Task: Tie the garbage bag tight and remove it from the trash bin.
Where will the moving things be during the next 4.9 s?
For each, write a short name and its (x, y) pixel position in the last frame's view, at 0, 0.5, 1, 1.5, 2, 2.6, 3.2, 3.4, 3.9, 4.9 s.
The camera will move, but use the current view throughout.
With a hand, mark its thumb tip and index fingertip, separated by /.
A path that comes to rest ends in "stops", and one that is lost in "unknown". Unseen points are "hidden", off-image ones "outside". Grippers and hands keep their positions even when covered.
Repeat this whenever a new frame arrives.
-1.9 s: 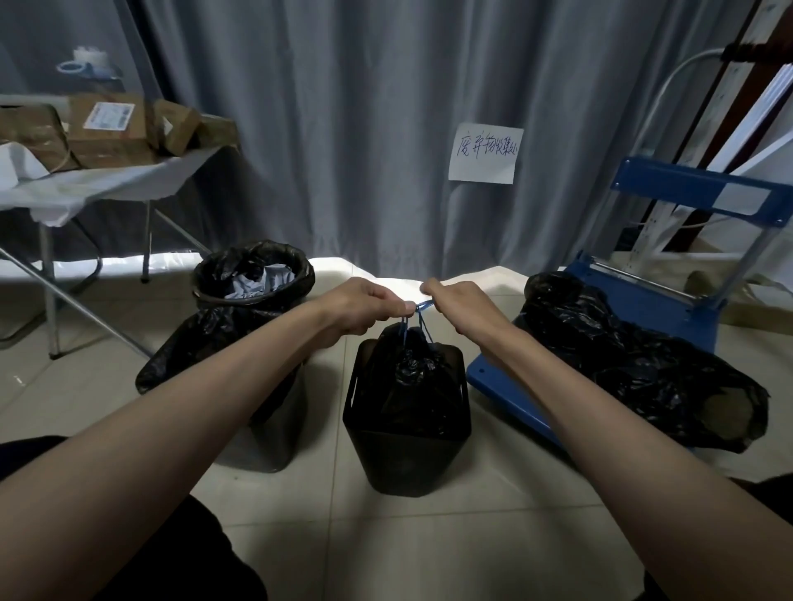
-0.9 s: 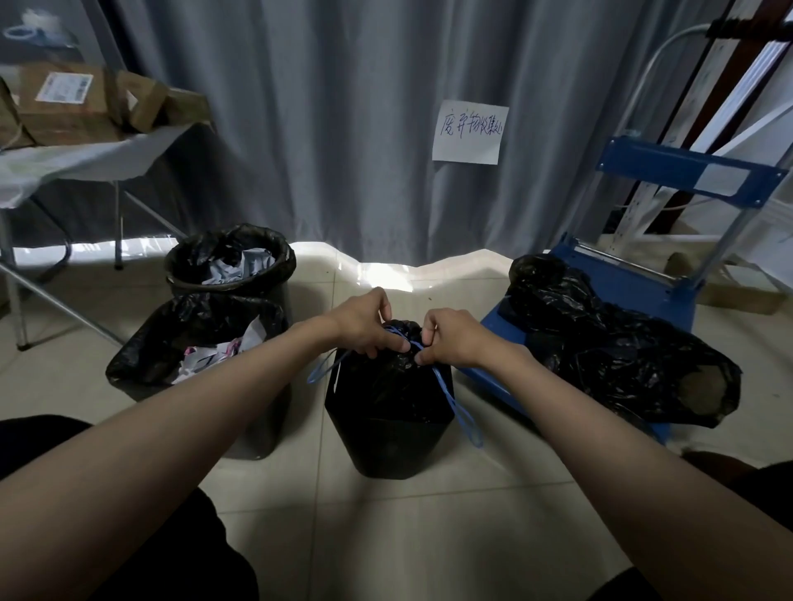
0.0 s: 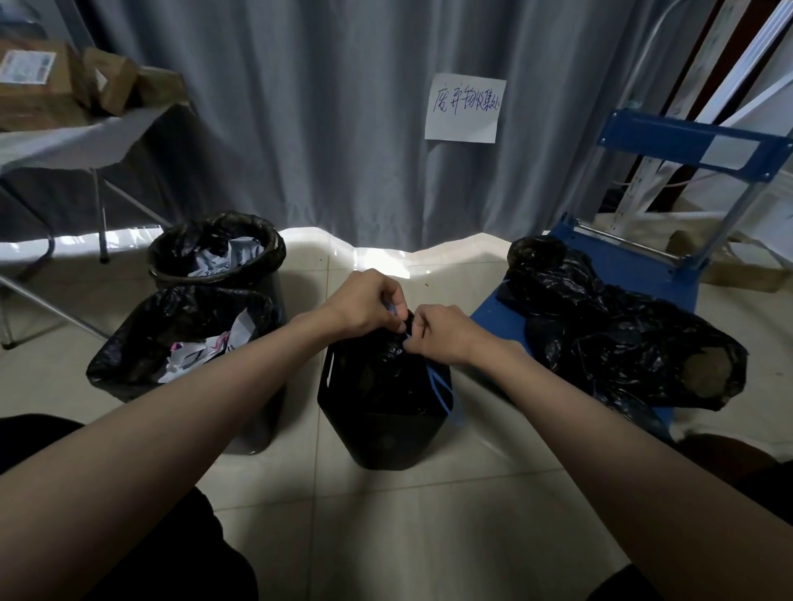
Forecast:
left hand: (398, 330)/(402, 319) (398, 337)/(400, 323) (404, 342)/(388, 329) (398, 360)/(374, 349) (409, 348)/(380, 333) (391, 306)/(379, 317) (400, 310)/(390, 294) (392, 314)/(385, 308) (401, 319)/(392, 312) (414, 320)/(408, 303)
right hand: (405, 344)/(417, 338) (422, 325)/(418, 338) (429, 331)/(423, 347) (437, 362)/(436, 376) (415, 349)/(402, 356) (401, 304)/(393, 304) (406, 303)/(398, 310) (407, 297)/(401, 301) (403, 295)/(401, 297) (422, 296)/(413, 306)

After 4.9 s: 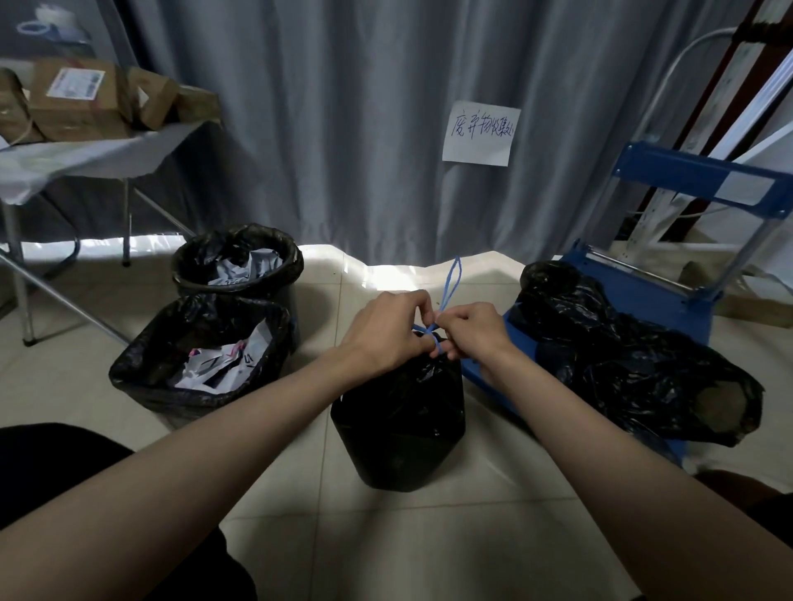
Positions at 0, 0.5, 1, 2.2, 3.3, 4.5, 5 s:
left hand: (432, 340)/(426, 322) (435, 336)/(435, 338) (406, 334)/(402, 336) (397, 335)/(396, 334) (386, 324)/(390, 330) (402, 315)/(388, 317) (417, 278)/(405, 283)
right hand: (439, 316)/(430, 325) (428, 319)/(426, 329) (415, 325)/(419, 337) (423, 372)/(428, 370) (420, 360)/(434, 379) (408, 318)/(405, 320) (402, 316)/(403, 329)

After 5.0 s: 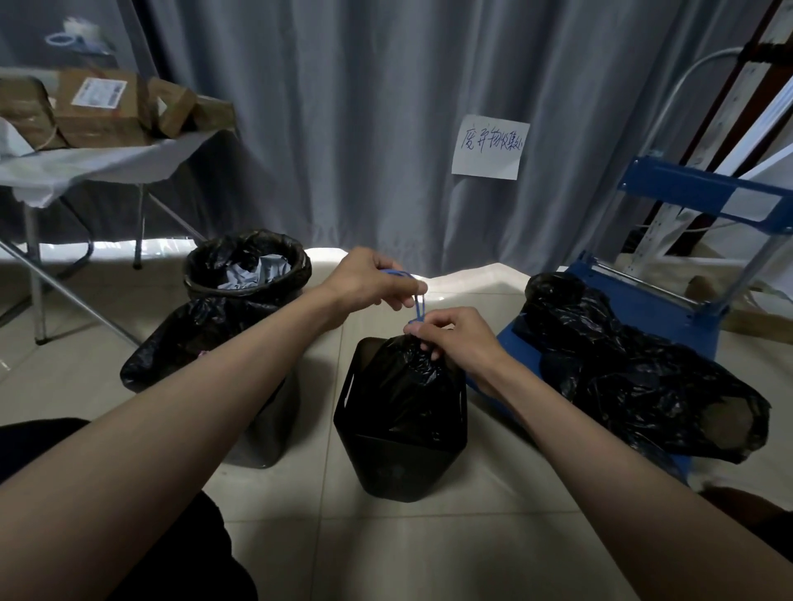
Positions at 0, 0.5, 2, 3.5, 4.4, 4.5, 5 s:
left hand: (424, 287)/(412, 291) (419, 330)/(416, 323) (427, 335)/(434, 324) (406, 338)/(407, 346) (387, 333)/(396, 327) (387, 332)/(394, 324) (383, 323)/(389, 315)
right hand: (409, 324)/(410, 336) (427, 319)/(417, 329) (438, 317)/(439, 330) (406, 350)/(417, 348) (420, 374)/(422, 374) (417, 375)/(421, 376) (418, 359)/(424, 359)

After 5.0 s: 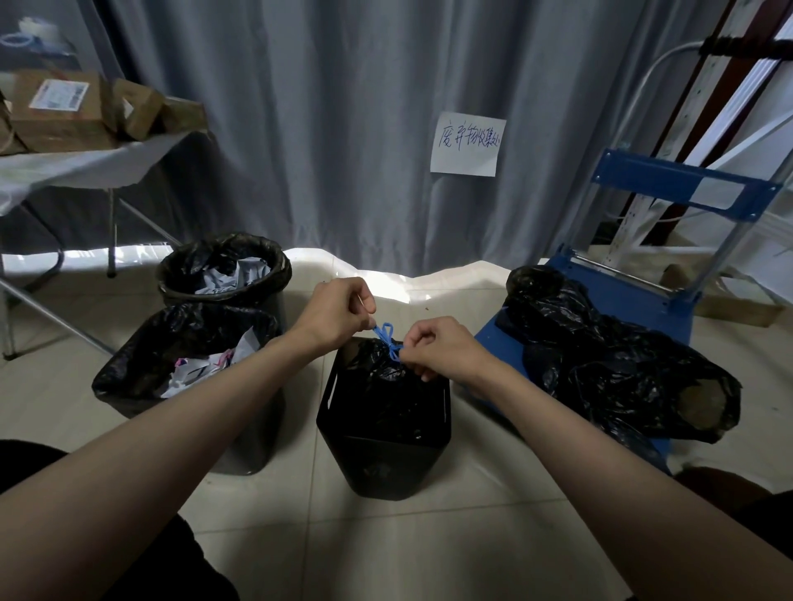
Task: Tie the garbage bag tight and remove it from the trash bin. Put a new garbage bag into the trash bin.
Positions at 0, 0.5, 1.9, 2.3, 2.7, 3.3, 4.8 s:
filled black garbage bag with blue drawstring: (389, 399) (385, 402) (387, 402) (387, 399) (387, 361) (405, 268) (394, 281)
left hand: (363, 322)/(367, 313) (362, 322)/(367, 316) (358, 339)/(359, 323) (362, 364)/(369, 360) (362, 293)/(365, 291) (394, 142)/(404, 143) (456, 272)/(450, 256)
right hand: (398, 356)/(404, 356) (393, 377)/(396, 385) (424, 324)/(417, 338) (422, 368)/(423, 373) (425, 290)/(417, 294) (502, 152)/(490, 148) (480, 272)/(484, 258)

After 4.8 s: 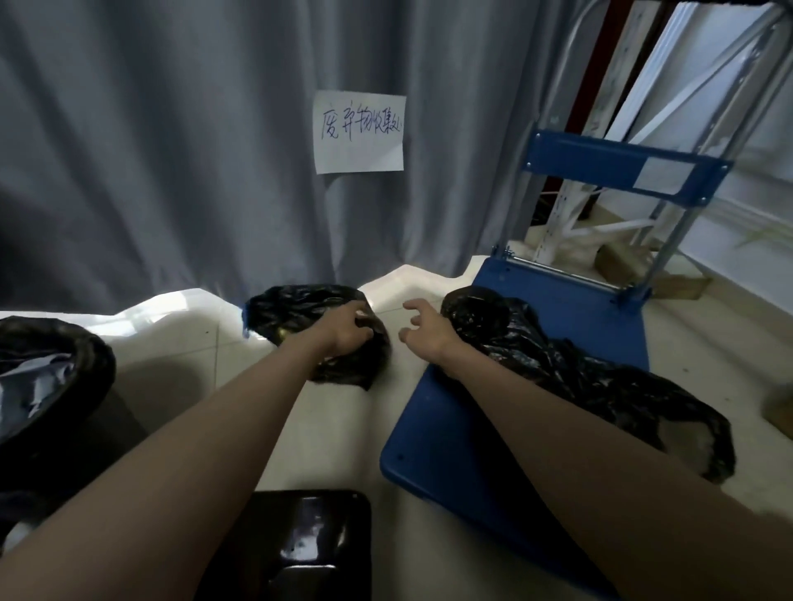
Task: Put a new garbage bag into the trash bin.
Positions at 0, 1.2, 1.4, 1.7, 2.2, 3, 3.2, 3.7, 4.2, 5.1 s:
empty black garbage bag: (527, 372) (485, 441) (460, 407) (417, 382) (266, 329) (302, 434) (305, 440) (300, 432) (309, 489) (298, 524)
left hand: (369, 330)/(360, 302) (562, 396)/(575, 396) (530, 343)/(545, 341) (518, 437)/(474, 332) (98, 375)/(124, 369) outside/(214, 550) outside/(244, 515) outside/(221, 578) outside (165, 598)/(172, 570)
right hand: (402, 331)/(405, 303) (584, 466)/(613, 465) (578, 422)/(598, 424) (538, 344)/(538, 351) (193, 432)/(218, 373) outside outside (349, 582)/outside (347, 566)/(315, 597) outside

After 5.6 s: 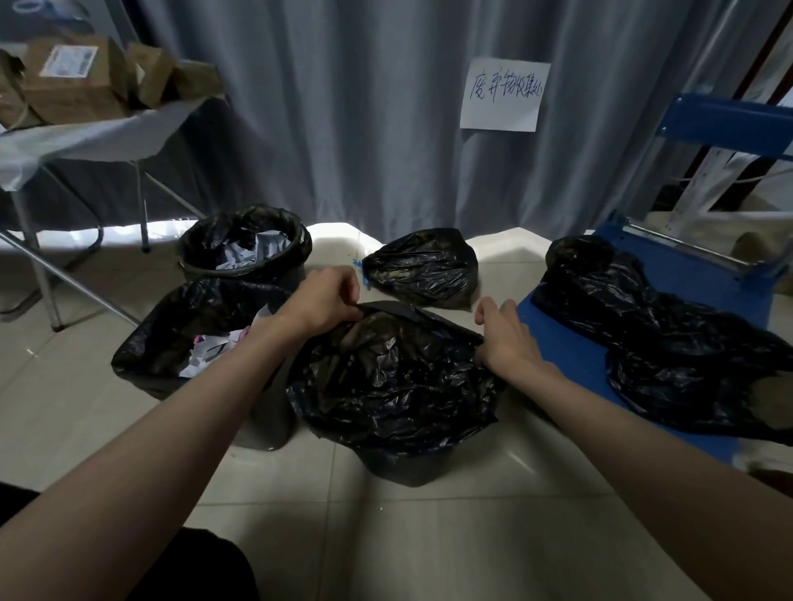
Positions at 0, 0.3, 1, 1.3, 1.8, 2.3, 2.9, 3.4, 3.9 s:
empty black garbage bag: (394, 382) (398, 377) (401, 379) (399, 374) (401, 380) (407, 381) (402, 380) (404, 387) (420, 374)
left hand: (354, 314)/(351, 302) (339, 306)/(358, 310) (353, 310)/(344, 301) (341, 290)/(339, 287) (356, 315)/(346, 301) (383, 307)/(389, 307) (372, 327)/(375, 310) (411, 380)/(430, 380) (418, 415)/(424, 413)
right hand: (494, 346)/(481, 321) (499, 326)/(483, 325) (490, 329)/(484, 311) (488, 328)/(486, 314) (483, 329)/(489, 331) (486, 325)/(471, 322) (484, 333)/(472, 326) (465, 407)/(456, 399) (495, 404)/(479, 411)

